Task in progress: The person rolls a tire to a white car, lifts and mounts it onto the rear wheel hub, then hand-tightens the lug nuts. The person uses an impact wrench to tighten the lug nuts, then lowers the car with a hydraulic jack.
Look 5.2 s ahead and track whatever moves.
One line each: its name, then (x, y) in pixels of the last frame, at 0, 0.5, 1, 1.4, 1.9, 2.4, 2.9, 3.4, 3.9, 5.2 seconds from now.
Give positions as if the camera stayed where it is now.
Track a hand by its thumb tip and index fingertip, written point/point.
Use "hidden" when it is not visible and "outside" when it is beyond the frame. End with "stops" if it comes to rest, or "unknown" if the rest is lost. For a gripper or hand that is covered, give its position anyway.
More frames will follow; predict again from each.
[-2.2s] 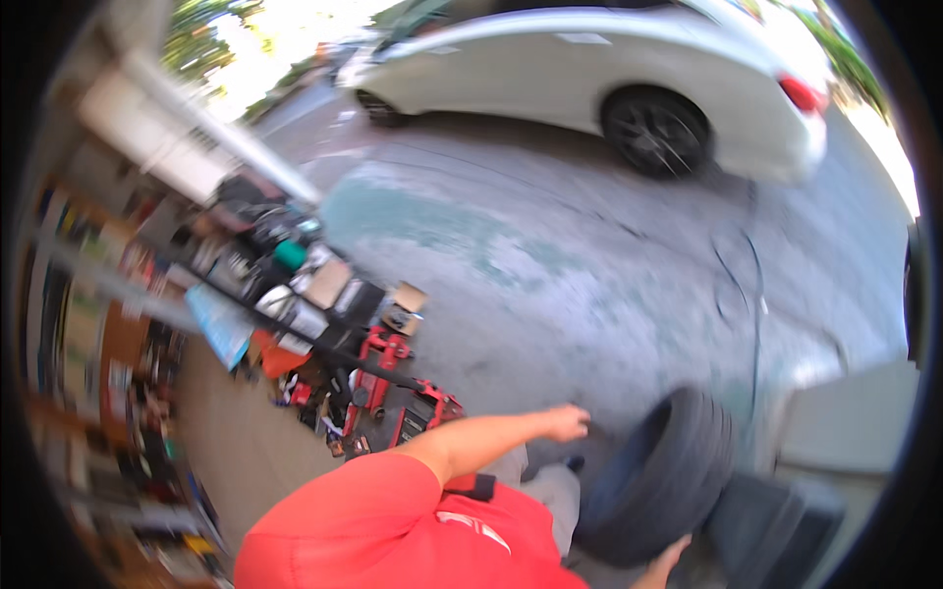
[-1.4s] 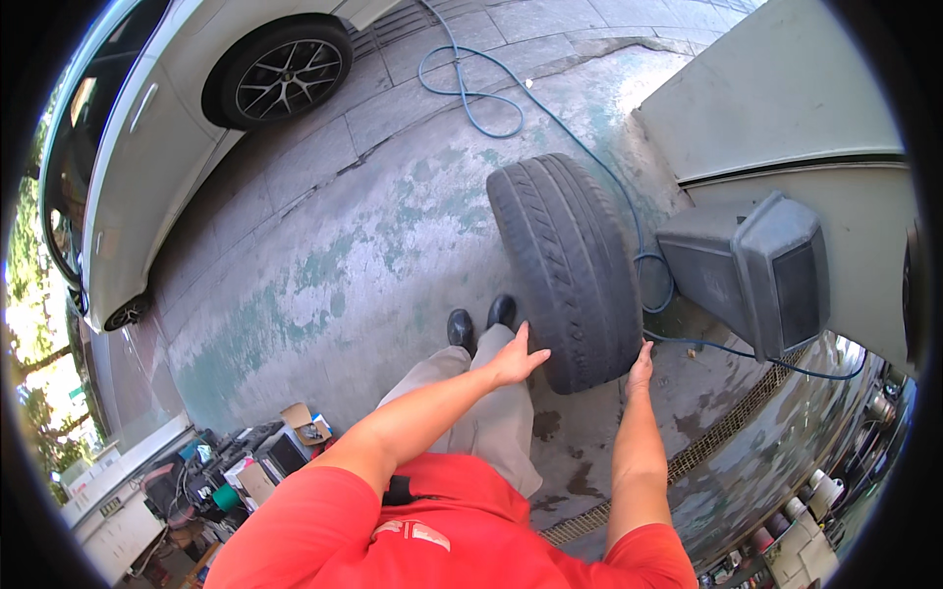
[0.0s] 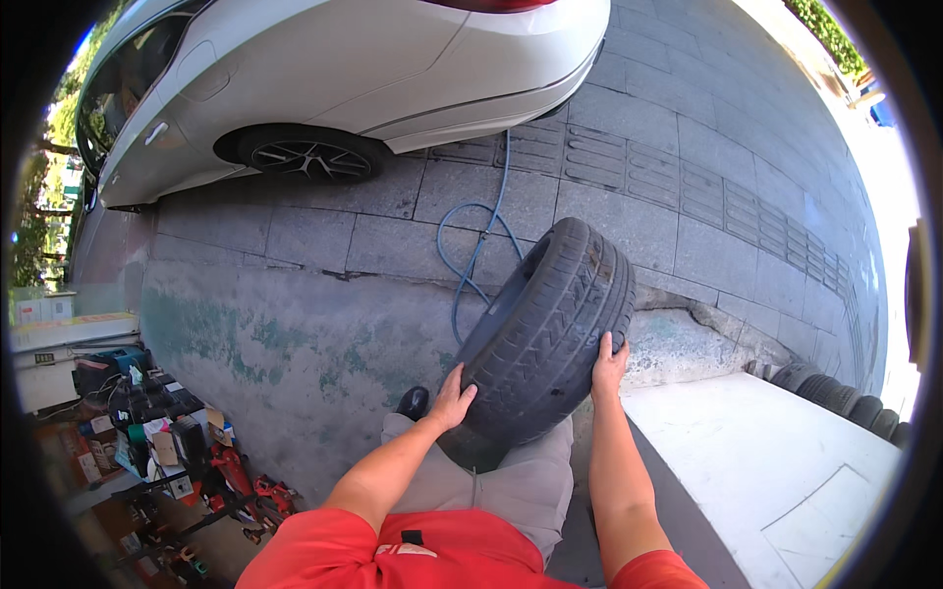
car wheel with black tire and alloy rim: (538, 339) (624, 216) (648, 156) (672, 103) (682, 48) (669, 3) outside outside outside outside
left hand: (474, 380)/(461, 359) (607, 159)/(584, 151) (569, 183)/(560, 196) (624, 85)/(612, 98) (659, 23)/(649, 26) outside outside outside outside outside
right hand: (608, 333)/(624, 336) (614, 253)/(655, 257) (697, 131)/(706, 155) (708, 96)/(695, 115) (702, 60)/(711, 76) (705, 23)/(705, 34) outside outside outside outside

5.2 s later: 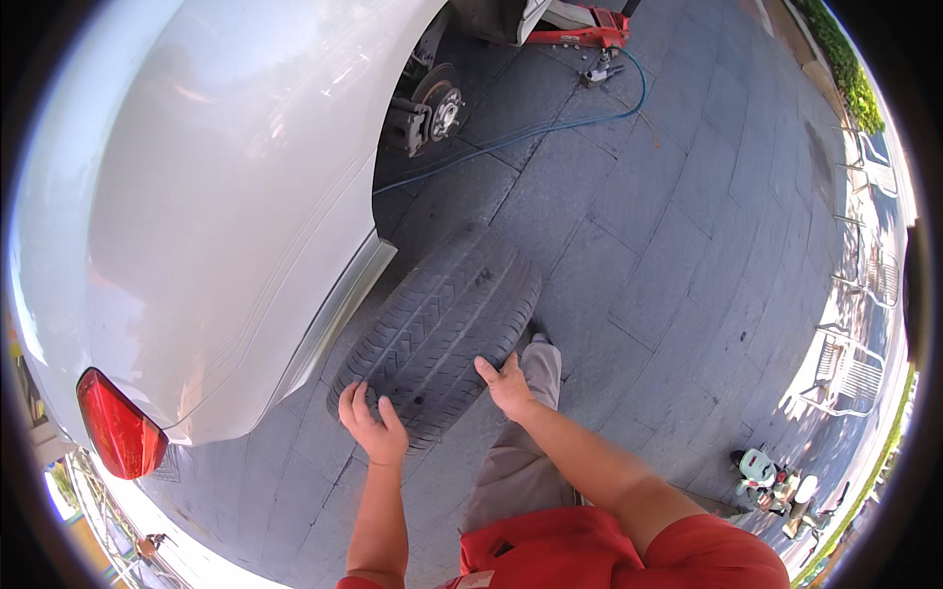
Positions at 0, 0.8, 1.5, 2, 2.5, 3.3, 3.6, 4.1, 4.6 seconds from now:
car wheel with black tire and alloy rim: (438, 339) (534, 190) (590, 149) (590, 145) (556, 168) (508, 152) (485, 116) (488, 127) (487, 138)
left hand: (385, 400)/(366, 385) (472, 261)/(436, 260) (632, 276)/(648, 269) (568, 230)/(568, 231) (519, 282)/(525, 267) (510, 291)/(521, 272) (760, 282)/(757, 295) (495, 211)/(456, 261) (461, 162)/(419, 192)
right hand: (475, 359)/(507, 348) (611, 141)/(592, 164) (660, 76)/(645, 93) (681, 103)/(663, 116) (679, 159)/(644, 174) (576, 63)/(561, 86) (542, 103)/(522, 106) (530, 100)/(504, 102) (480, 103)/(476, 102)

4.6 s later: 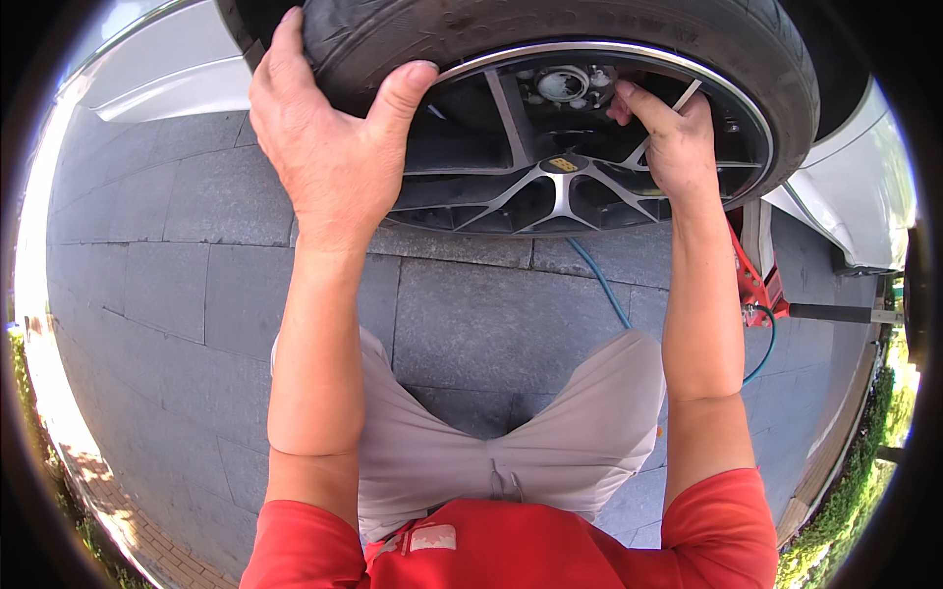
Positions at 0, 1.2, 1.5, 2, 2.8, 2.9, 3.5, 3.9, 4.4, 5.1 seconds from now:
car wheel with black tire and alloy rim: (545, 118) (572, 87) (571, 79) (566, 86) (555, 76) (553, 74) (550, 71) (557, 76) (552, 57) (564, 68)
left hand: (433, 68)/(289, 15) (448, 213)/(464, 203) (437, 200)/(453, 181) (359, 181)/(372, 167) (340, 165)/(359, 158) (344, 166)/(362, 159) (348, 168)/(367, 155) (345, 162)/(362, 149) (348, 165)/(355, 148) (393, 152)/(400, 148)
right hand: (620, 82)/(614, 78) (657, 53)/(659, 47) (666, 46)/(668, 41) (679, 51)/(683, 52) (699, 78)/(705, 74) (700, 77)/(706, 73) (704, 86)/(711, 79) (701, 88)/(708, 79) (699, 98)/(708, 90) (686, 101)/(697, 80)

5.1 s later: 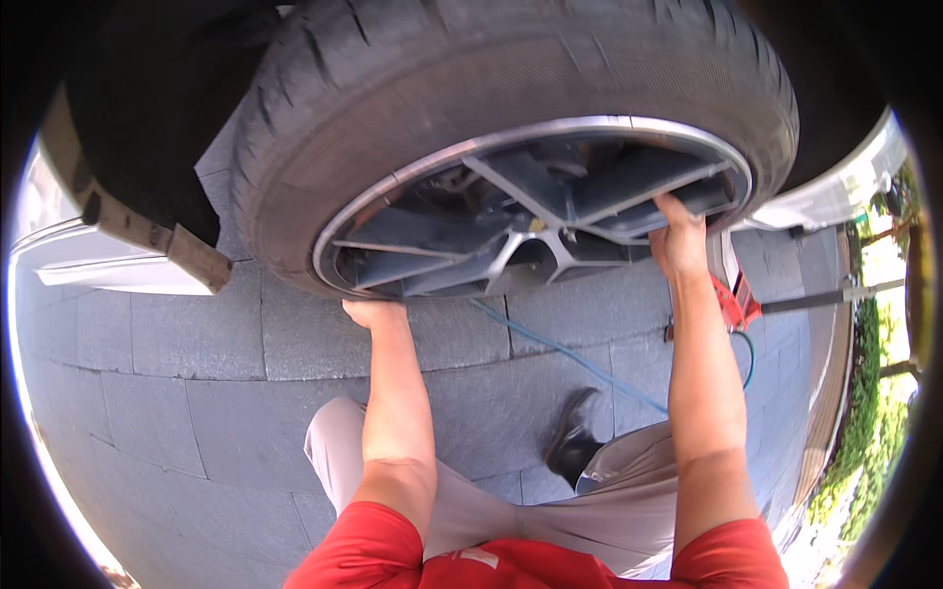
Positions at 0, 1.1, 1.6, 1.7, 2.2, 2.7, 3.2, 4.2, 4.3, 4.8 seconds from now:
car wheel with black tire and alloy rim: (519, 162) (463, 182) (459, 211) (454, 221) (441, 195) (432, 186) (431, 195) stops
left hand: (348, 270)/(355, 261) (323, 302)/(341, 266) (347, 304)/(370, 270) (359, 298)/(377, 269) (378, 292)/(398, 263) (395, 273)/(401, 265) (403, 274)/(408, 271) (408, 270)/(422, 262) (408, 269)/(423, 262) (415, 274)/(427, 266)

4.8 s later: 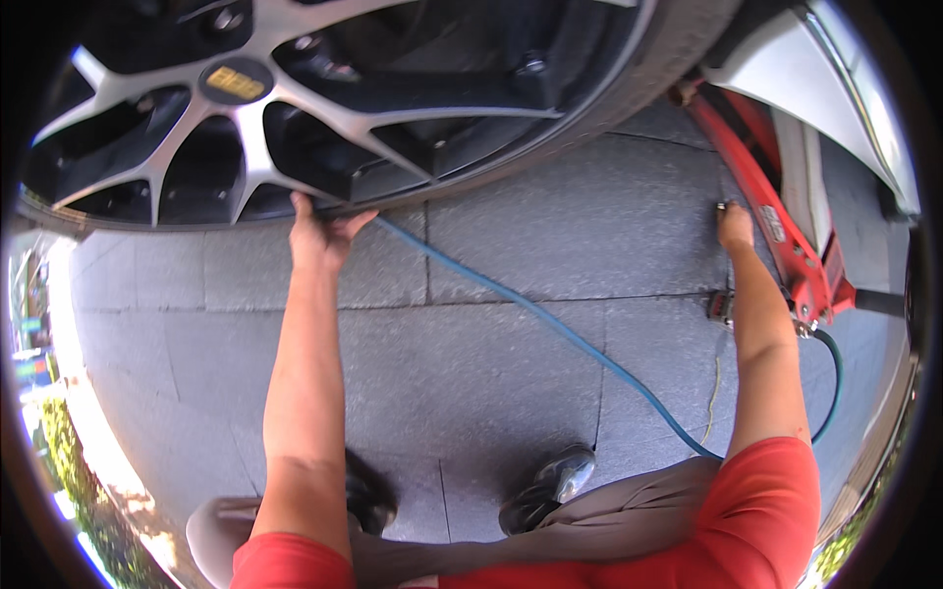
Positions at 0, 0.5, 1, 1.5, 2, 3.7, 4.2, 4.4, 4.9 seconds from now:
car wheel with black tire and alloy rim: (309, 96) (346, 98) (369, 61) (392, 48) (388, 6) (376, 30) stops
silver lug nut: hidden (447, 308) (459, 205) (482, 34) (495, 26) (467, 29) (479, 19) (475, 22) (473, 25)
left hand: (295, 191)/(328, 180) (312, 178)/(352, 217) (333, 182)/(364, 198) (343, 183)/(370, 188) (348, 182)/(363, 180) stops
right hand: (720, 209)/(726, 208) (462, 310)/(460, 303) (433, 279)/(427, 239) (371, 55)/(401, 29) (378, 29)/(409, 25) (339, 31)/(378, 35) (355, 31)/(394, 32) (346, 27)/(387, 33) (347, 29)/(391, 31)

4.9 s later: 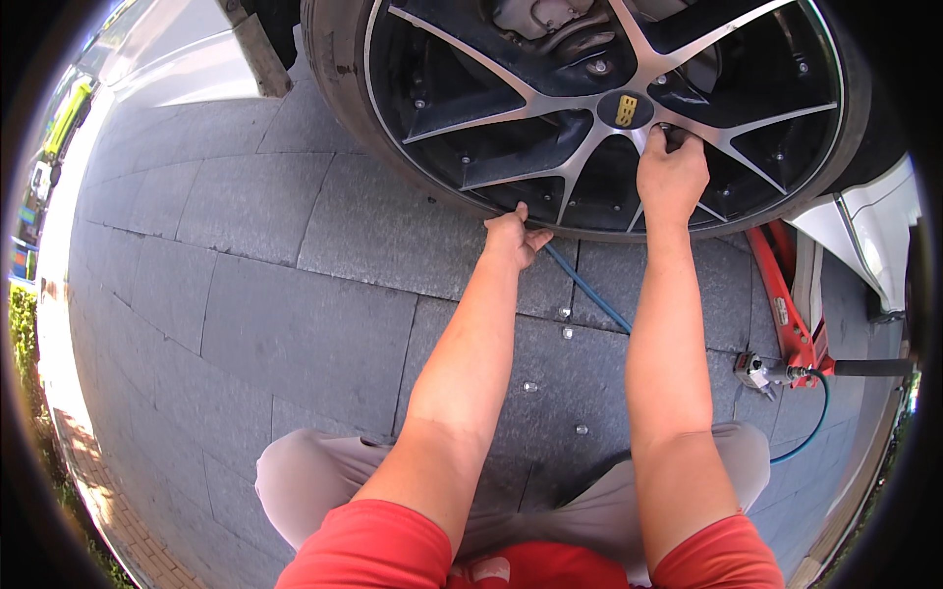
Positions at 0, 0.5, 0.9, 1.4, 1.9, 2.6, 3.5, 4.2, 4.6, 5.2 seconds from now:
car wheel with black tire and alloy rim: (597, 100) (595, 99) (594, 101) (594, 115) (585, 178) (592, 129) (603, 108) (610, 105) (613, 93) (607, 87)
silver lug nut: (566, 333) (566, 333) (566, 333) (566, 333) (566, 333) (568, 330) (671, 90) (679, 96) (678, 96) (672, 98)
right hand: (663, 121)/(668, 132) (663, 122)/(667, 133) (660, 124)/(662, 134) (657, 117)/(667, 129) (672, 120)/(673, 130) (565, 328)/(578, 324) (658, 87)/(676, 97) (660, 86)/(674, 102) (661, 89)/(677, 96) (657, 93)/(675, 105)

